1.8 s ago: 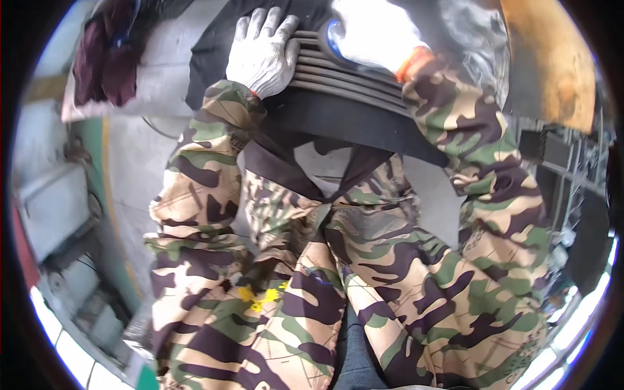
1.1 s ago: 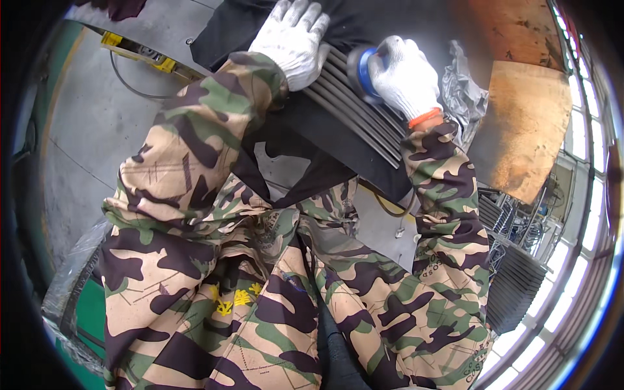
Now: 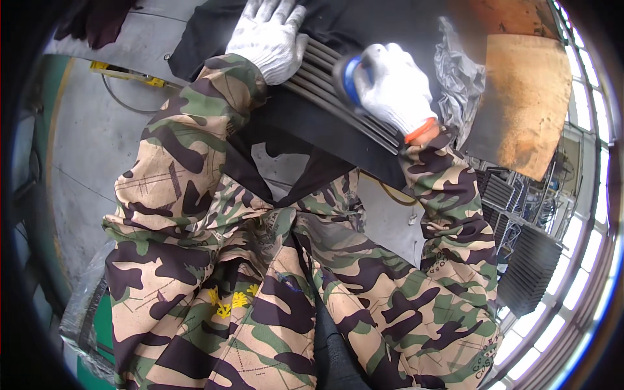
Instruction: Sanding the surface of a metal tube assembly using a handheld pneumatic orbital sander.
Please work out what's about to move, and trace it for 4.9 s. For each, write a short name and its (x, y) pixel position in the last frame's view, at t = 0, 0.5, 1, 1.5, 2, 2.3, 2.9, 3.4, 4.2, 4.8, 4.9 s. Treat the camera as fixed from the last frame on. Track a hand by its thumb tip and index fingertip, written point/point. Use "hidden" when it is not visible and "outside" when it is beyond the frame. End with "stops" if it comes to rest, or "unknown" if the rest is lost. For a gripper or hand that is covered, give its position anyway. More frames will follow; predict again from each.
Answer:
blue pneumatic orbital sander: (357, 80) (385, 81) (389, 96) (357, 85) (336, 61) (342, 69) (343, 55) (433, 97) (443, 126) stops
bundle of metal tubes: (322, 78) (328, 80) (324, 81) (315, 84) (310, 88) (310, 87) (314, 81) (311, 79) (295, 80) (301, 88) (302, 89)
left hand: (301, 35)/(298, 4) (296, 27)/outside (287, 27)/(290, 2) (280, 40)/(282, 12) (291, 44)/(296, 13) (293, 45)/(299, 15) (286, 35)/(288, 8) (277, 29)/(274, 3) (253, 28)/(251, 2) (255, 36)/(251, 8) (254, 38)/(251, 10)
right hand: (362, 69)/(370, 60) (389, 67)/(398, 62) (394, 87)/(401, 75) (360, 73)/(366, 60) (341, 46)/(341, 31) (349, 50)/(354, 44) (349, 43)/(348, 24) (436, 90)/(441, 83) (447, 112)/(455, 109) stops

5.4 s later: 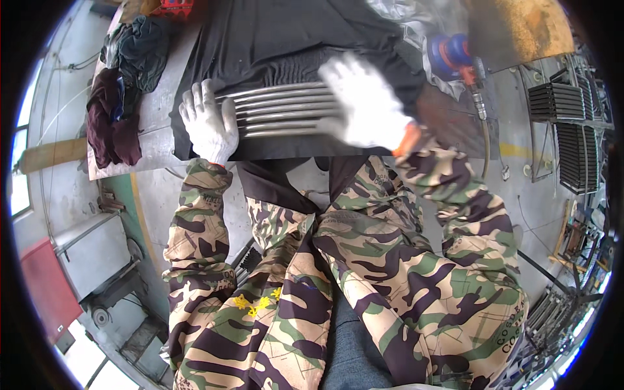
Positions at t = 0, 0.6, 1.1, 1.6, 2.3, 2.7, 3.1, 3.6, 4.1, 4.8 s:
bundle of metal tubes: (289, 109) (285, 110) (286, 119) (296, 118) (300, 127) (335, 58) (369, 97) outside (285, 28) (292, 60)
black cloth: (293, 60) (293, 60) (293, 60) (293, 60) (293, 60) (279, 68) (280, 65) (291, 39) stops
left hand: (227, 101)/(207, 82) (255, 135)/(250, 90) (272, 139)/(262, 113) (282, 130)/(279, 111) (280, 136)/(297, 105) (255, 135)/(234, 101) (225, 171)/(212, 135) (305, 147)/(285, 94) (279, 112)/(265, 67) (235, 104)/(226, 81)
right hand: (323, 118)/(330, 70) (310, 132)/(309, 92) (319, 131)/(314, 109) (335, 121)/(326, 104) (341, 145)/(333, 120) (378, 105)/(378, 85) (410, 132)/(409, 115) (358, 92)/(356, 53) (300, 46)/(299, 51) (317, 35)/(314, 39)

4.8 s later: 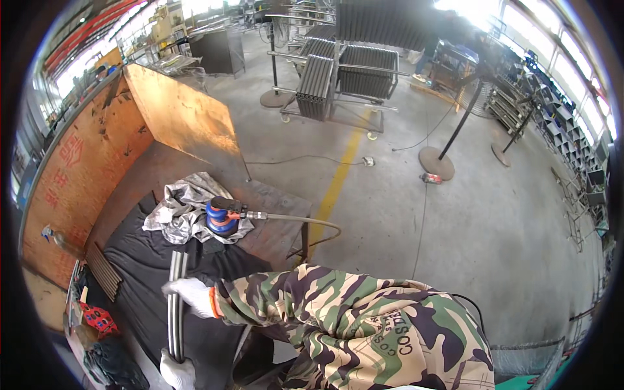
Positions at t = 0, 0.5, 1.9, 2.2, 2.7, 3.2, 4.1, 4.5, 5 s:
blue pneumatic orbital sander: (224, 215) (224, 215) (224, 215) (224, 215) (229, 209) (206, 242) (196, 294) (185, 288) (186, 292)
bundle of metal tubes: (176, 310) (185, 312) (191, 323) (195, 322) (191, 319) (190, 320) (191, 324) (185, 318) (183, 314)
left hand: (183, 357)/(167, 349) (174, 355)/(164, 347) (193, 350)/(161, 344) (202, 356)/(166, 347) (197, 353)/(162, 345) (188, 348)/(161, 344) (182, 337)/(161, 339) (174, 336)/(152, 336) (175, 330)/(154, 330)
right hand: (165, 288)/(168, 290) (183, 339)/(188, 342) (207, 295)/(182, 275) (192, 284)/(174, 269) (217, 204)/(221, 186) (201, 224)/(194, 218) (187, 283)/(179, 273) (174, 274)/(167, 268) (176, 279)/(169, 273)

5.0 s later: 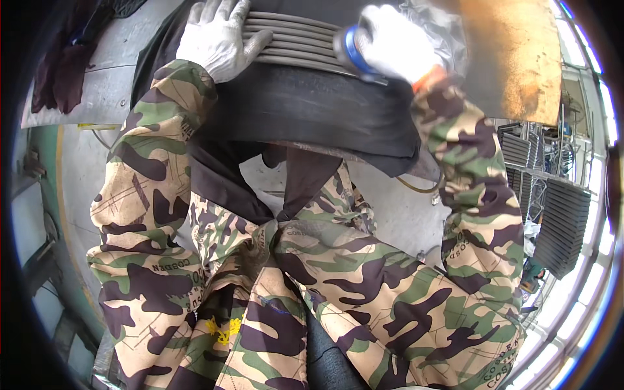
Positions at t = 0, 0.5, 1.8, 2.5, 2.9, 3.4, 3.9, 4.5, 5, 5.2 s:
blue pneumatic orbital sander: (358, 50) (359, 53) (386, 49) (362, 55) (352, 53) (335, 39) (323, 49) (325, 60) (367, 47) (364, 62)
bundle of metal tubes: (294, 41) (302, 42) (301, 42) (289, 44) (290, 47) (283, 47) (280, 44) (280, 44) (293, 43) (296, 43)
left hand: (260, 32)/outside (263, 22)/outside (250, 21)/outside (238, 26)/outside (248, 31)/(238, 3) (244, 32)/(233, 3) (251, 28)/(240, 1) (249, 25)/outside (245, 22)/outside (244, 23)/outside
right hand: (360, 30)/(363, 19) (362, 34)/(370, 27) (377, 20)/(381, 13) (361, 30)/(368, 24) (352, 32)/(359, 26) (327, 20)/(334, 14) (328, 27)/(337, 21) (328, 39)/(339, 32) (362, 26)/(373, 22) (366, 42)/(376, 35)

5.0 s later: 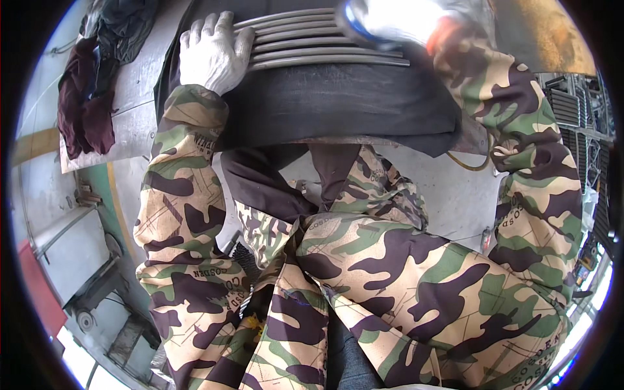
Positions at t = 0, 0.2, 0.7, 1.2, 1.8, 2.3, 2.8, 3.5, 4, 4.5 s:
blue pneumatic orbital sander: (363, 24) (363, 40) (367, 31) (365, 24) (332, 24) (339, 49) (344, 35) (337, 32) (346, 53) (341, 30)
bundle of metal tubes: (300, 38) (303, 37) (301, 40) (309, 41) (294, 46) (291, 48) (296, 47) (293, 42) stops
left hand: (246, 31)/(228, 12) (246, 33)/(230, 12) (242, 36)/(227, 15) (246, 33)/(233, 15) (243, 46)/(229, 21) (250, 42)/(234, 20) (248, 44)/(234, 22) (244, 34)/(229, 16) (241, 31)/(226, 13) (230, 29)/(218, 12)
right hand: (357, 4)/outside (365, 19)/(374, 10) (365, 14)/(372, 4) (357, 5)/outside (322, 8)/outside (334, 29)/(335, 16) (340, 19)/(341, 6) (328, 17)/(336, 8) (351, 31)/(360, 23) (334, 15)/(344, 6)

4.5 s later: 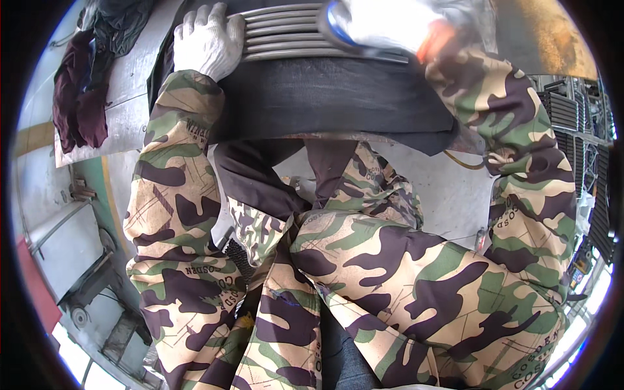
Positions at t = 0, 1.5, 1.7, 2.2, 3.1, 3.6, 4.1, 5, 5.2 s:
blue pneumatic orbital sander: (343, 25) (371, 31) (373, 47) (310, 24) (382, 44) (378, 22) (341, 32) (324, 42) (350, 19)
bundle of metal tubes: (293, 32) (303, 31) (313, 34) (285, 28) (312, 23) (315, 37) (297, 39) (288, 38) (306, 42)
left hand: (232, 21)/(220, 3) (233, 19)/(233, 9) (231, 21)/(227, 9) (244, 6)/outside outside (256, 12)/outside (244, 25)/(227, 4) (252, 23)/(227, 3) (251, 25)/(227, 5)
right hand: (337, 9)/(348, 0) (369, 11)/(378, 2) (360, 25)/(368, 13) (305, 4)/outside (378, 24)/(380, 11) (367, 9)/outside (335, 11)/outside (318, 18)/(323, 5) (337, 3)/outside

